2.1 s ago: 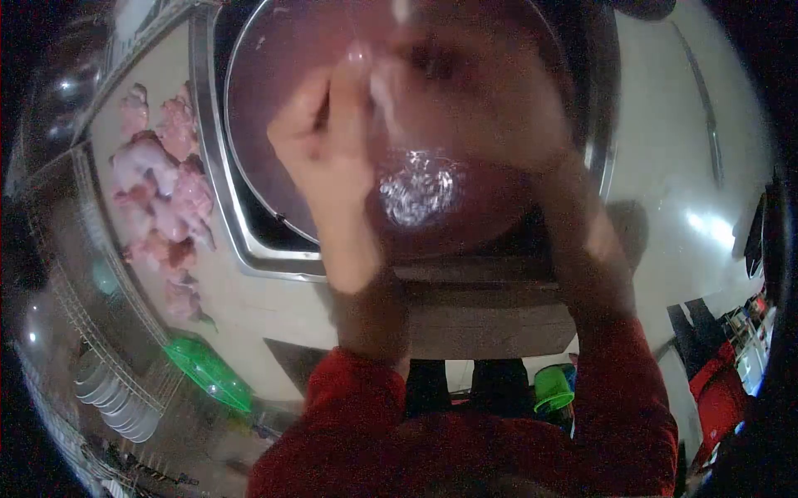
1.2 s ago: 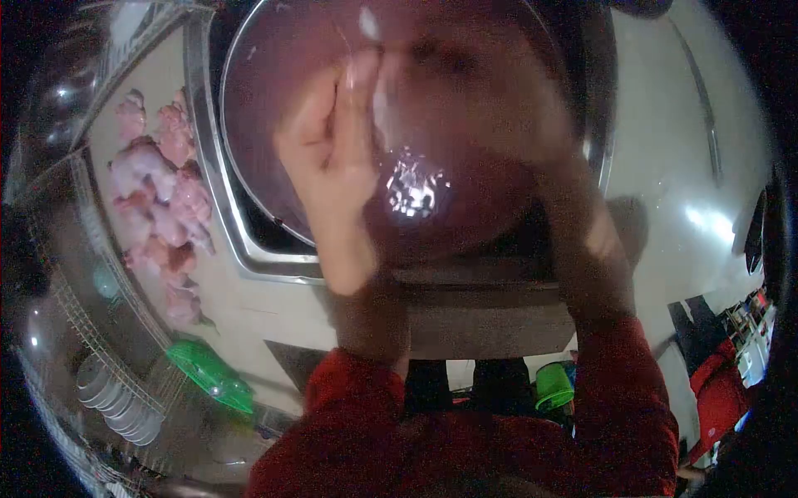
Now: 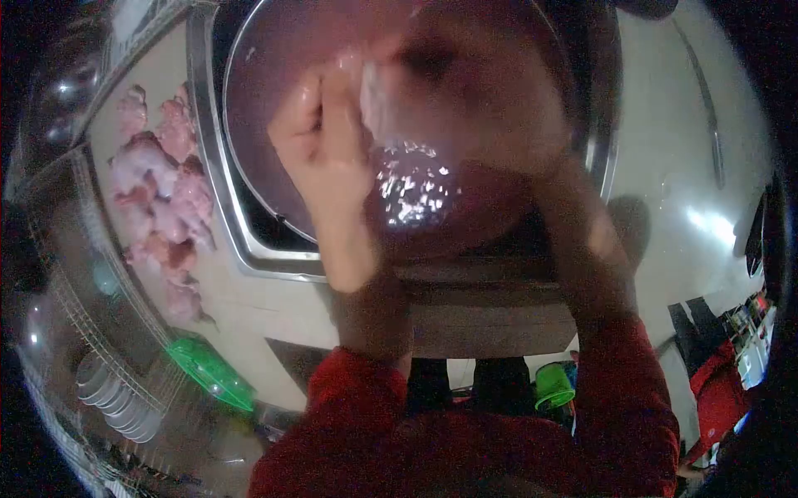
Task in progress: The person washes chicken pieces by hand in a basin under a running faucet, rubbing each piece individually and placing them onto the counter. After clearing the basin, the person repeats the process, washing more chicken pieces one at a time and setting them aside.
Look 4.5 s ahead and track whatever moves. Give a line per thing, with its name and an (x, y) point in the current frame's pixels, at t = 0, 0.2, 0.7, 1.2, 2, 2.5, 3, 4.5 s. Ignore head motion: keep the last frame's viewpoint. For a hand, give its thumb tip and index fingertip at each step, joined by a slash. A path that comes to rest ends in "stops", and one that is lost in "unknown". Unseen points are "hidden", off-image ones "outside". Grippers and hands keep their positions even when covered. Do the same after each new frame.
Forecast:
raw chicken piece with pale skin: (380, 95) (390, 96) (391, 97) (380, 90) (409, 90) (408, 96) (399, 92) (394, 89)
left hand: (346, 65)/(370, 82) (350, 71)/(369, 76) (348, 73)/(370, 73) (336, 74)/(348, 61) (375, 75)/(376, 53) (363, 65)/(370, 46) (368, 63)/(376, 49) (351, 61)/(342, 39)
right hand: (384, 100)/(400, 66) (393, 106)/(402, 77) (414, 56)/(430, 33) (442, 48)/(400, 53) (415, 26)/(409, 59) (424, 20)/(392, 11) (414, 53)/(403, 50) (405, 39)/(390, 49)

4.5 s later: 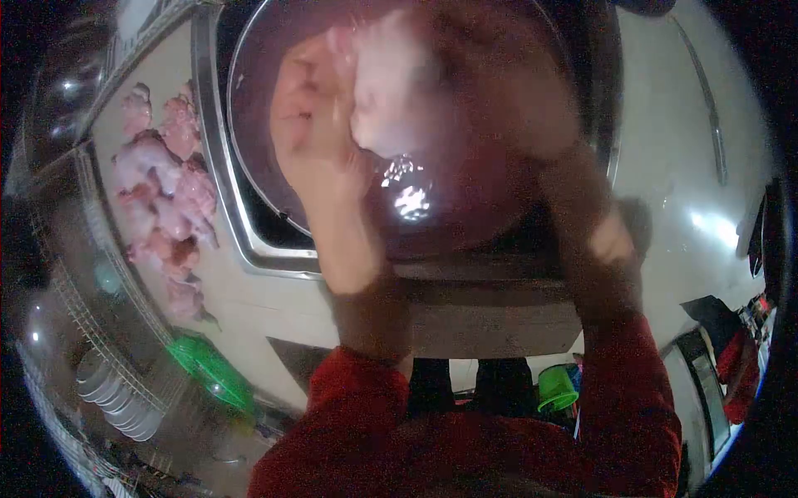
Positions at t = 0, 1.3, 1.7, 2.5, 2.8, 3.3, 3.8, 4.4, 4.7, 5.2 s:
raw chicken piece with pale skin: (393, 85) (411, 87) (420, 72) (388, 91) (396, 85) (387, 85) (391, 91) (366, 95) (397, 102) (400, 96)
left hand: (350, 57)/(342, 36) (375, 50)/(367, 47) (377, 61)/(365, 40) (357, 61)/(353, 46) (364, 56)/(359, 45) (355, 59)/(353, 49) (370, 73)/(372, 59) (318, 65)/(326, 51) (359, 49)/(380, 50) (341, 54)/(348, 45)
right hand: (403, 36)/(389, 46) (410, 15)/(404, 31) (426, 4)/(413, 26) (398, 59)/(388, 44) (410, 49)/(402, 40) (394, 70)/(410, 47) (428, 56)/(435, 36) (385, 73)/(382, 58) (389, 57)/(390, 44) (408, 39)/(415, 44)

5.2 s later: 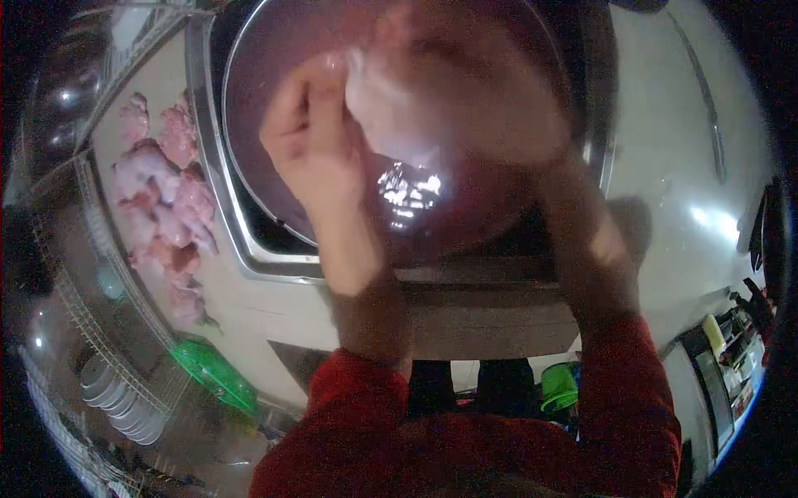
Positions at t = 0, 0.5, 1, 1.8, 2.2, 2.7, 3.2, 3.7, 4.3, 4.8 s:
raw chicken piece with pale skin: (387, 107) (394, 105) (409, 98) (393, 98) (396, 77) (391, 82) (379, 79) (384, 86) (384, 83) (386, 91)
left hand: (328, 66)/(334, 55) (336, 66)/(327, 61) (325, 62)/(329, 67) (332, 65)/(335, 56) (322, 61)/(325, 49) (339, 59)/(343, 50) (359, 61)/(339, 45) (353, 65)/(335, 54) (348, 72)/(346, 56) (357, 70)/(357, 54)
right hand: (390, 50)/(398, 54) (387, 70)/(390, 54) (399, 42)/(392, 58) (393, 24)/(395, 41) outside/(413, 3) (393, 26)/(391, 25) (381, 36)/(376, 30) (391, 34)/(380, 33) (391, 57)/(389, 47) (384, 62)/(390, 55)

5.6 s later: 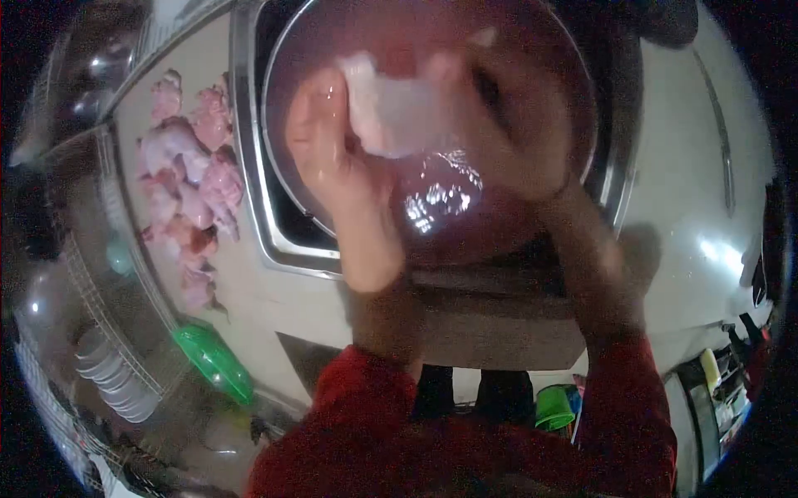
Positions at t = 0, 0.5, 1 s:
raw chicken piece with pale skin: (395, 110) (419, 113) (434, 109)
left hand: (327, 81)/(336, 69) (377, 68)/(370, 60) (388, 59)/(367, 56)
right hand: (443, 80)/(441, 71) (427, 101)/(426, 70) (444, 88)/(431, 56)

